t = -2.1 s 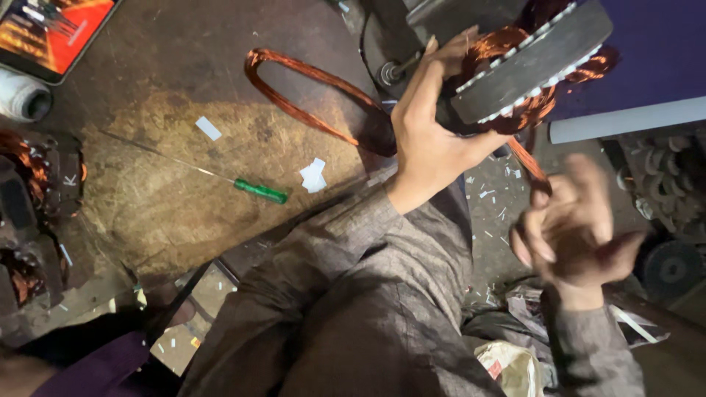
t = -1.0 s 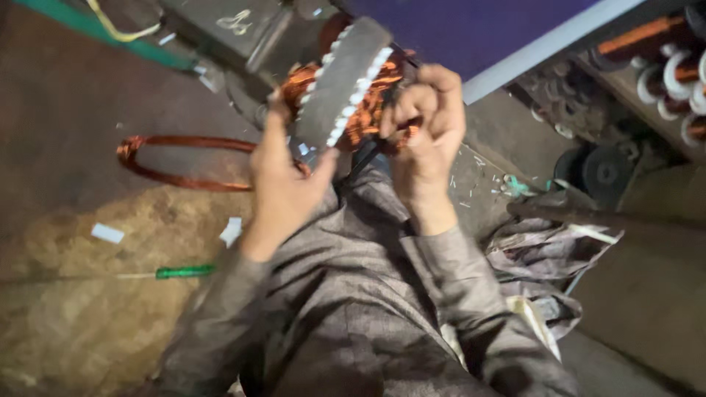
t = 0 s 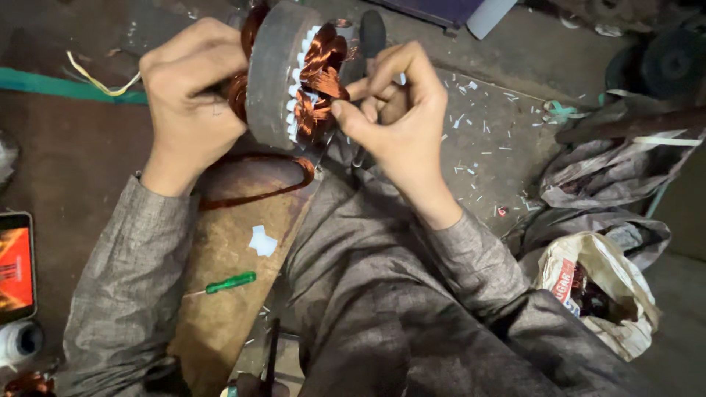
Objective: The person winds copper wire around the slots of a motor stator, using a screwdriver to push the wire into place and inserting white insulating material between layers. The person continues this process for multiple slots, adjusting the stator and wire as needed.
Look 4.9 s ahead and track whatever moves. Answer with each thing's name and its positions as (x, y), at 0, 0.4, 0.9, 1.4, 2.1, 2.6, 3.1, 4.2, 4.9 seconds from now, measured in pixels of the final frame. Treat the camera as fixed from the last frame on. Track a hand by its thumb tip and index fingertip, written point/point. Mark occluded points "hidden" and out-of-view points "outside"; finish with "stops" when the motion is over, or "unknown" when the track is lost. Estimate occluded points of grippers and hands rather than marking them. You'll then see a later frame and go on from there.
motor stator with copper windings: (282, 75) (279, 89) (280, 101) (280, 99) (281, 101) (285, 116) (268, 105) stops
left hand: (267, 81)/(256, 63) (277, 87)/(261, 64) (271, 94)/(252, 73) (271, 85)/(241, 81) (276, 108)/(259, 75) (273, 111)/(246, 83) (199, 90)/(185, 116) (309, 229)/(307, 223) (303, 237)/(294, 224)
right hand: (335, 104)/(375, 73) (328, 101)/(330, 81) (322, 109)/(332, 90) (333, 97)/(346, 88) (341, 95)/(350, 92) (350, 92)/(349, 80) (331, 106)/(356, 102) (312, 223)/(307, 211) (318, 216)/(317, 206)

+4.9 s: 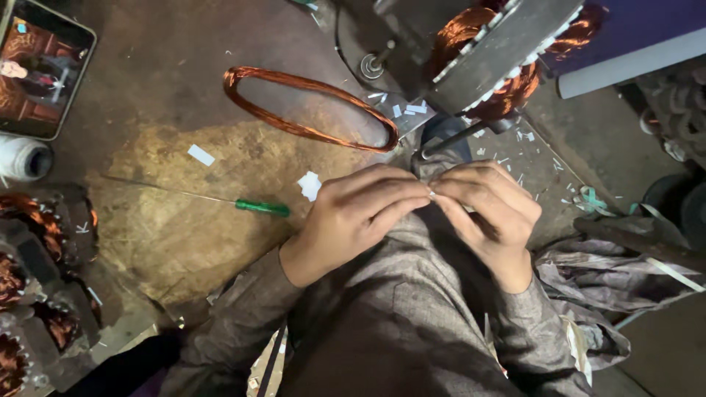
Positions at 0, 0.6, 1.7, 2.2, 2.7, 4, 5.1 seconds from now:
motor stator with copper windings: (507, 53) (507, 53) (505, 55) (519, 61) (490, 63) (498, 52) (510, 59)
small white insulation strip: (430, 192) (442, 189) (575, 56) (572, 60) (569, 64) hidden hidden
left hand: (421, 205)/(424, 188) (425, 191)/(427, 178) (470, 21)/(466, 10) unknown
right hand: (434, 191)/(444, 182) (437, 190)/(451, 178) (573, 74)/(599, 73) (573, 72)/(598, 69) (575, 64)/(594, 66) (556, 114)/(575, 121) (514, 112)/(522, 102)

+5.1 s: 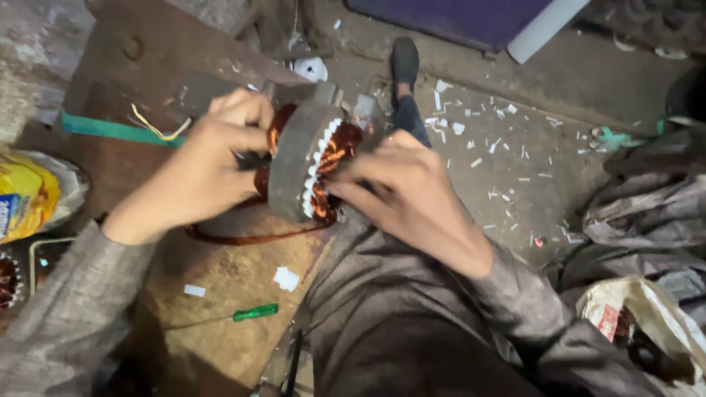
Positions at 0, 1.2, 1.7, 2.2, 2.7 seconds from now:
motor stator with copper windings: (306, 162) (321, 147) (325, 157) (326, 158) (300, 132)
left hand: (290, 185)/(293, 157) (291, 172)/(298, 147) (289, 181)/(301, 155) (271, 176)/(279, 162) (233, 238)/(173, 212)
right hand: (338, 192)/(339, 182) (352, 182)/(360, 170) (357, 185)/(367, 176) (354, 192)/(359, 181) (313, 283)/(303, 268)

